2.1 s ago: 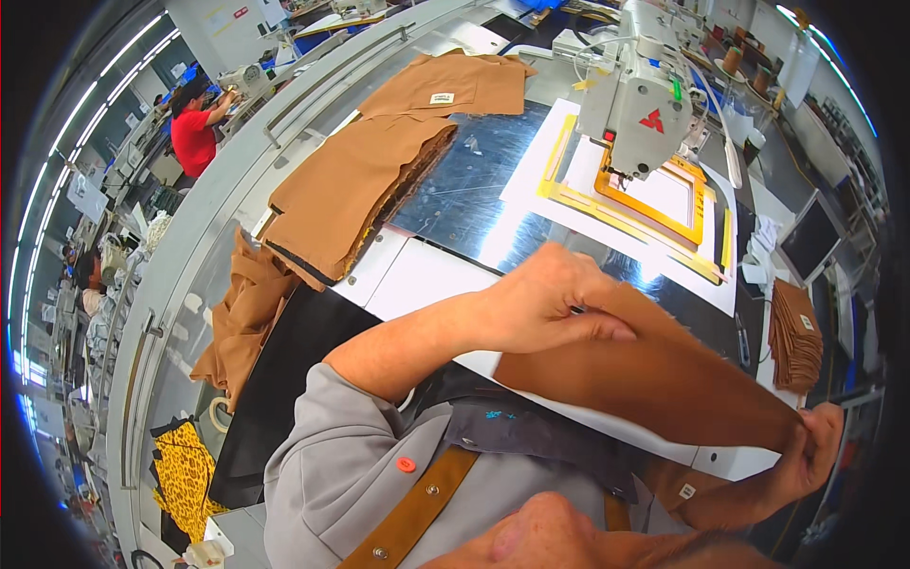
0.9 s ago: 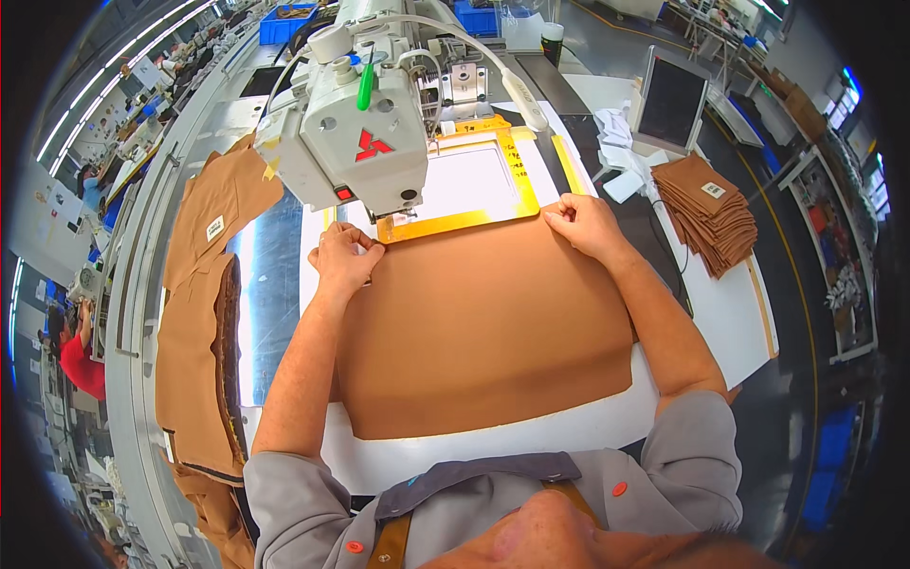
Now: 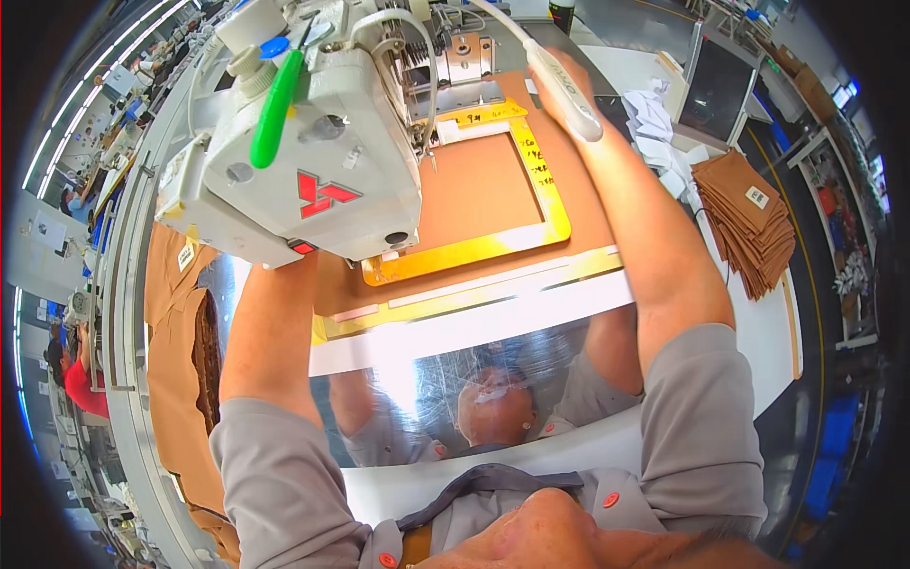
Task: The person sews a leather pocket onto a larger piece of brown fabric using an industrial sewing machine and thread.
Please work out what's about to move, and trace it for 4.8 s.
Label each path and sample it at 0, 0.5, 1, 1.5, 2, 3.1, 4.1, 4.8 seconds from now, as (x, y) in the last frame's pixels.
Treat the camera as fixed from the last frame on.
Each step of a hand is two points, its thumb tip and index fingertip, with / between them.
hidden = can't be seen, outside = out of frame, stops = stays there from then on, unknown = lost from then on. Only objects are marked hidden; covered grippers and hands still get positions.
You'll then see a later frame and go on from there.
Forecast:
large brown fabric panel: (462, 206) (454, 207) (452, 225) (456, 202) (462, 199) (456, 195) (453, 198) (468, 199)
left hand: (347, 185)/(344, 173) (358, 338)/(337, 290) (380, 344)/(344, 298) (363, 349)/(342, 304) (354, 334)/(345, 306) (350, 315)/(342, 291) (352, 306)/(324, 276) (355, 299)/(315, 257)
right hand: (529, 74)/(533, 62) (604, 256)/(606, 212) (606, 267)/(609, 222) (598, 277)/(600, 233) (591, 278)/(593, 243) (594, 253)/(591, 224) (585, 249)/(593, 199) (609, 224)/(615, 197)

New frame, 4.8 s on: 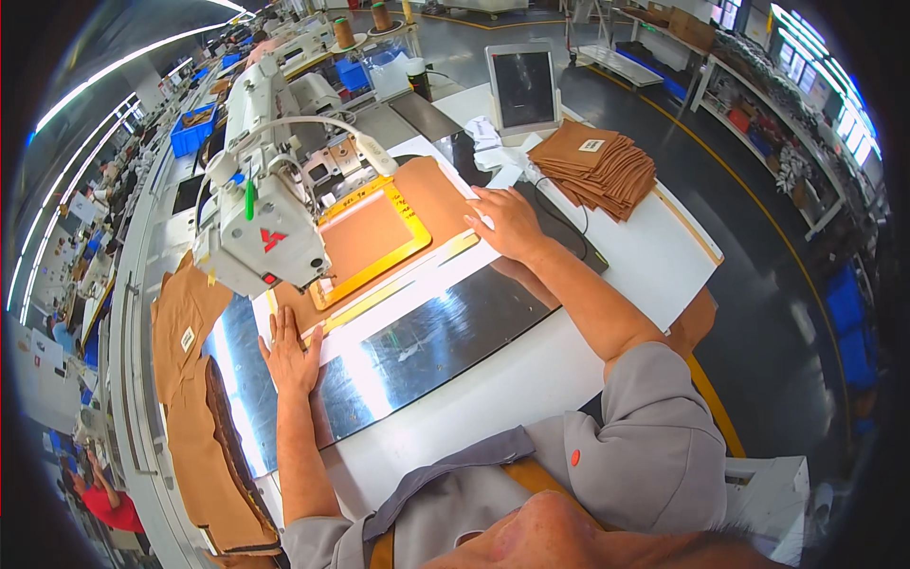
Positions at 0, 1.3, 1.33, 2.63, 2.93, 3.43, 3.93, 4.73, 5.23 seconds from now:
brown pocket with white label: (580, 145) (470, 334) (469, 334) (385, 238) (379, 243) (363, 247) (355, 251) stops
left hand: (316, 330)/(283, 311) (431, 391)/(424, 361) (426, 393)/(421, 364) (359, 317)/(360, 299) (369, 316)/(348, 288) (364, 321)/(336, 288) (348, 317)/(334, 288) (342, 319)/(329, 297) (343, 315)/(329, 295)
right hand: (471, 220)/(471, 200) (433, 310)/(431, 287) (433, 312)/(432, 289) (344, 217)/(349, 209) (340, 220)/(343, 214) (338, 228)/(335, 223) (331, 241)/(319, 239) (328, 245)/(320, 243) (325, 256)/(319, 248)

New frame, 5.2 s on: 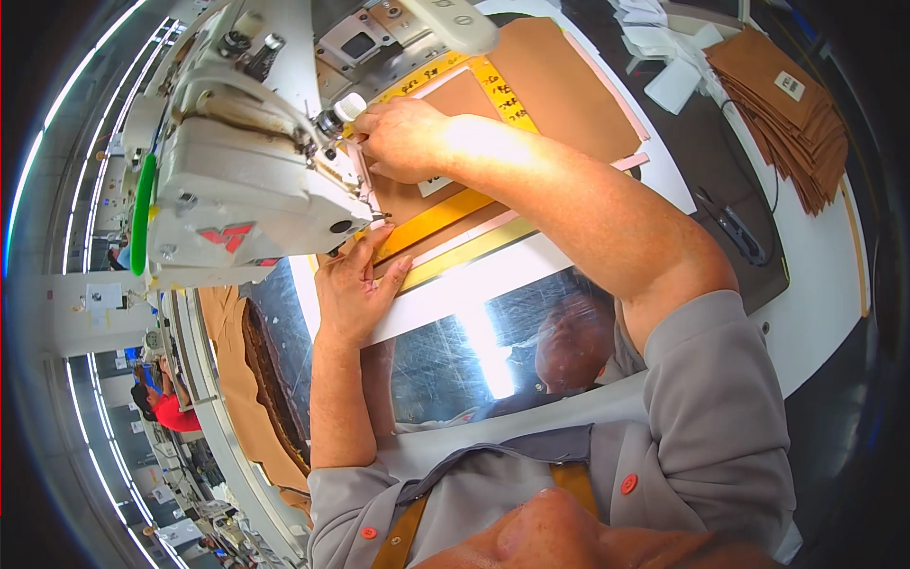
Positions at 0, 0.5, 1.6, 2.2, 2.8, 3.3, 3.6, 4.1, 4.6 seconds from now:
brown pocket with white label: (421, 171) (438, 163) (463, 155) (452, 153) (451, 146) (446, 142) (448, 139) (446, 140) (446, 149)
left hand: (406, 262)/(386, 230) (440, 274)/(416, 235) (459, 269)/(408, 216) (444, 266)/(401, 219) (458, 264)/(414, 211) (465, 260)/(416, 214) (468, 261)/(418, 214) (458, 257)/(416, 207) (466, 265)/(420, 213)
right hand: (382, 166)/(374, 152) (402, 179)/(402, 150) (427, 199)/(409, 141) (412, 203)/(386, 139) (414, 204)/(387, 139) (418, 199)/(393, 137) stops

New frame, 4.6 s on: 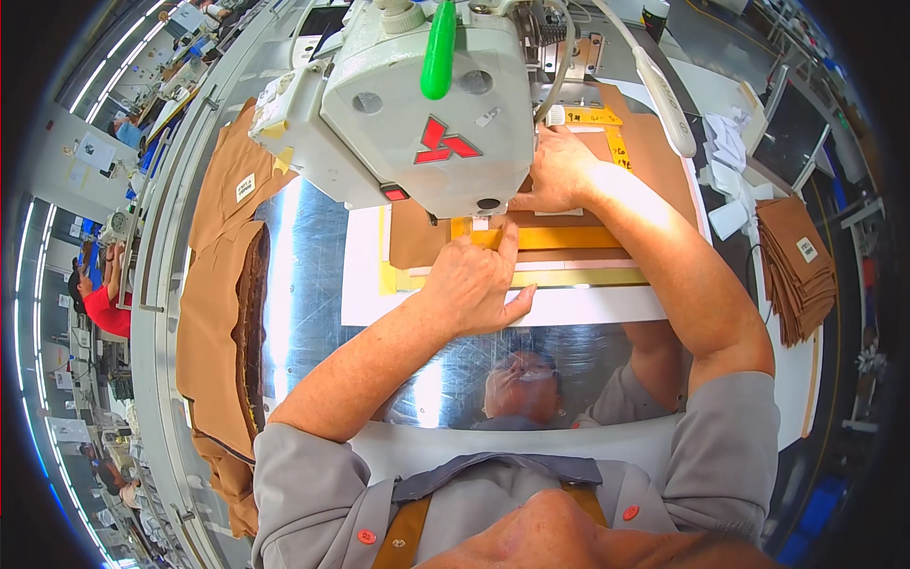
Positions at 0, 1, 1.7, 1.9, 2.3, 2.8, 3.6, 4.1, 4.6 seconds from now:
large brown fabric panel: (540, 185) (546, 239) (550, 269) (554, 269) (545, 271) stops
brown pocket with white label: (552, 182) (557, 236) (561, 273) stops
left hand: (527, 285)/(504, 223) (508, 357)/(496, 277) (502, 399)/(496, 320) (504, 384)/(505, 318) (507, 304)/(501, 261) (513, 302)/(504, 246) stops
right hand: (504, 208)/(499, 150) (516, 236)/(506, 196) (521, 275)/(505, 234) (522, 276)/(508, 234) (568, 258)/(556, 224) (617, 220)/(629, 210) (620, 222)/(628, 214) (579, 275)/(590, 226) (581, 266)/(586, 222)

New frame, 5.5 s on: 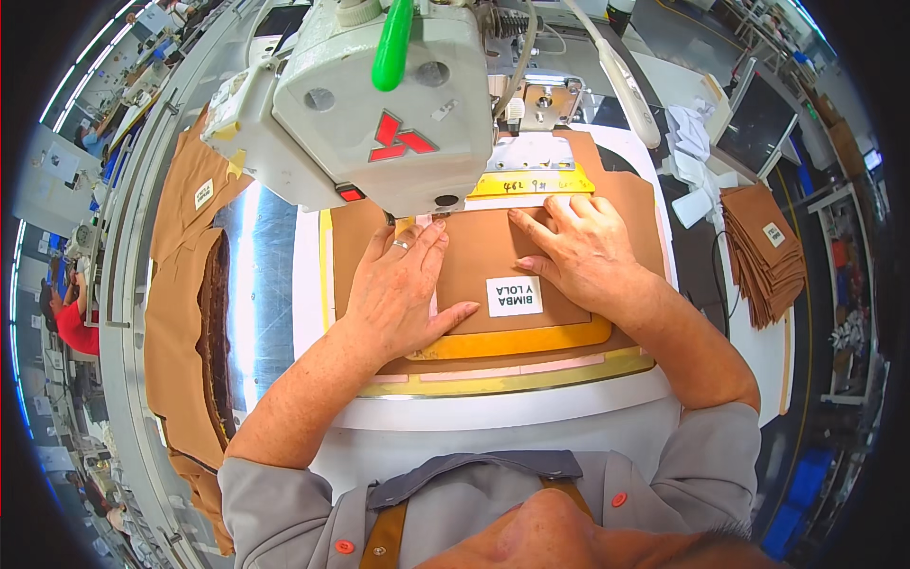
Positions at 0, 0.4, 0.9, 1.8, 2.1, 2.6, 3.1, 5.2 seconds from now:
large brown fabric panel: (498, 273) (484, 270) (454, 272) (411, 277) (398, 279) stops
brown pocket with white label: (509, 272) (489, 271) (460, 272) (403, 277) (389, 279) stops
left hand: (464, 305)/(440, 239) (448, 300)/(419, 236) (416, 298)/(388, 242) (395, 273)/(378, 235) (436, 281)/(436, 228) (439, 288)/(448, 234) (443, 295)/(451, 236) (442, 300)/(453, 234)
right hand: (527, 263)/(519, 215) (510, 264)/(502, 215) (498, 266)/(492, 215) (481, 281)/(469, 229) (479, 292)/(460, 245) (484, 330)/(462, 302) (484, 364)/(464, 327) (481, 366)/(468, 326)

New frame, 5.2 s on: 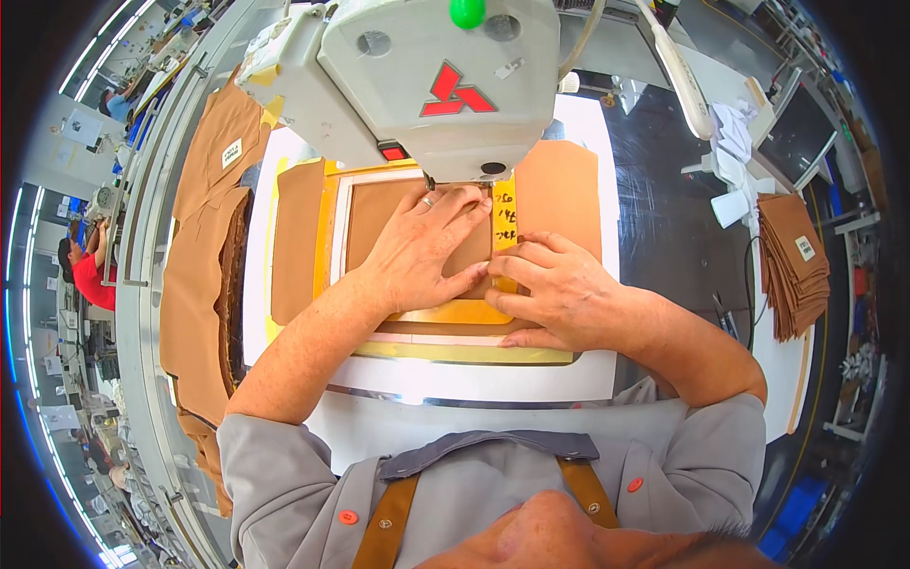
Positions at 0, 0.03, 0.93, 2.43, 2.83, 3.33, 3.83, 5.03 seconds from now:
large brown fabric panel: (429, 245) (430, 244) (427, 196) (432, 172) (433, 155) (530, 144) (546, 137) (532, 334)
brown pocket with white label: (419, 239) (420, 239) (420, 199) (421, 174) (424, 160) (538, 140) (554, 135) (535, 340)
left hand: (474, 271)/(491, 205) (474, 270)/(490, 204) (470, 270)/(480, 237) (384, 281)/(336, 208) (383, 268)/(335, 200) unknown
right hand: (509, 343)/(500, 301) (508, 343)/(499, 299) (508, 285)/(498, 236) (522, 236)/(513, 182) (524, 235)/(517, 182) (614, 213)/(626, 172) (652, 194)/(659, 172) (645, 379)/(679, 341)

